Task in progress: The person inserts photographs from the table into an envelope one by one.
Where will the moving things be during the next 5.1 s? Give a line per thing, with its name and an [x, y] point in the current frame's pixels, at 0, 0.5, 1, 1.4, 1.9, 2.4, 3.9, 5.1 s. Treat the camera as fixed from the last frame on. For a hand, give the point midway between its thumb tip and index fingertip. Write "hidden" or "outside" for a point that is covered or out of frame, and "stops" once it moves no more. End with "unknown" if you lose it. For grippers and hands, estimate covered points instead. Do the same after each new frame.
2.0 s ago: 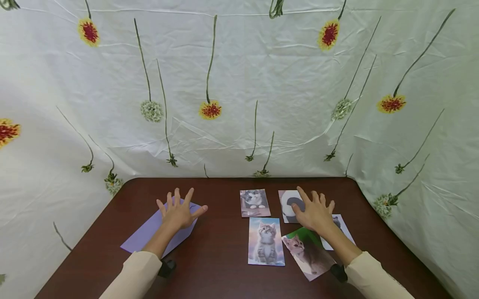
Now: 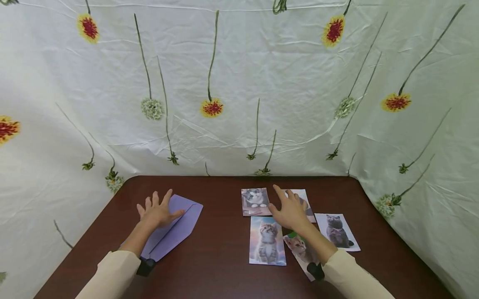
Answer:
purple envelope: [166, 228] [166, 228] [166, 228] [166, 228] [166, 228] [166, 228] [178, 223] [196, 222]
left hand: [168, 200] [166, 204] [167, 205] [165, 206] [164, 210] [165, 211] [173, 206] [193, 206]
right hand: [262, 194] [248, 195] [237, 197] [231, 200] [224, 203] [222, 205] [234, 202] [273, 192]

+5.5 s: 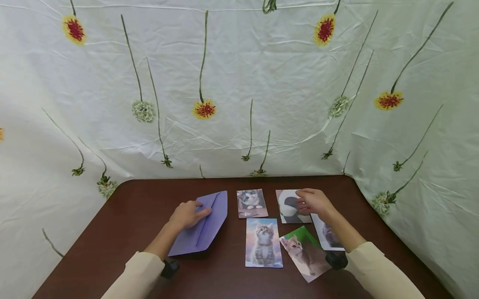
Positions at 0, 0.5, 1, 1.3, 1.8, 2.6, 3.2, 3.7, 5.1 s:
right hand: [287, 192] [305, 191] [319, 192] [328, 197] [335, 205] [332, 209] [330, 212] [331, 212] [327, 218]

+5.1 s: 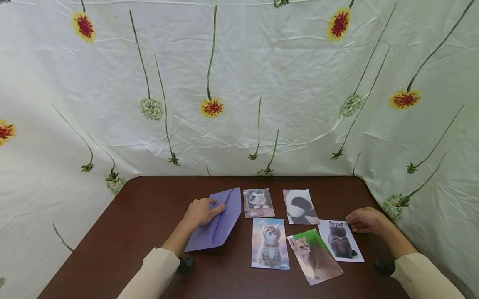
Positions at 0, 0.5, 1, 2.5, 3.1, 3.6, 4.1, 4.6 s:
photo of dark gray cat on white background: [341, 241] [341, 244] [341, 244] [339, 244] [339, 241] [344, 238] [347, 232] [349, 220]
right hand: [336, 220] [336, 222] [336, 226] [336, 227] [338, 224] [344, 221] [347, 215] [349, 205]

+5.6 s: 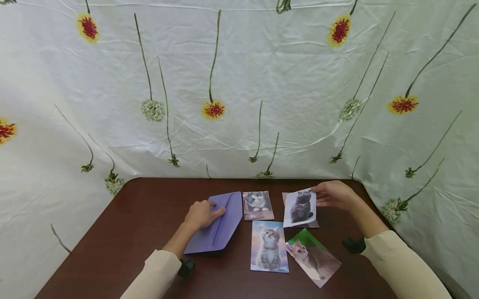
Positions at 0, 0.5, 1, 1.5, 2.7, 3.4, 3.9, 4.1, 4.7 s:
photo of dark gray cat on white background: [301, 207] [273, 200] [252, 207] [241, 215] [228, 218] [226, 221] [224, 221] stops
right hand: [300, 191] [275, 185] [254, 191] [245, 197] [228, 200] [224, 206] [221, 209] stops

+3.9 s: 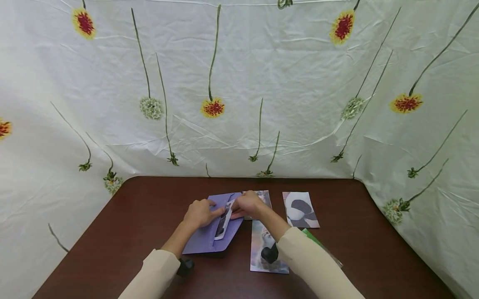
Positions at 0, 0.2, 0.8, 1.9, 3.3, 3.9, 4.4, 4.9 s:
right hand: [221, 209] [220, 209] [218, 209] [217, 210] [239, 198] [260, 201] [276, 208] [288, 217]

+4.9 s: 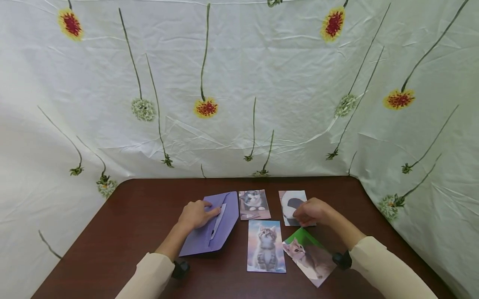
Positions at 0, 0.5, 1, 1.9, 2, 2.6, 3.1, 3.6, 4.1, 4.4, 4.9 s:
photo of tan cat on green background: [310, 257] [310, 257] [310, 257] [308, 259] [309, 260] [307, 254] [307, 252] [308, 250] [308, 249] [308, 246] [307, 233]
right hand: [284, 216] [291, 221] [292, 225] [294, 230] [295, 230] [295, 226] [295, 226] [297, 227] [297, 225] [298, 223] [300, 211]

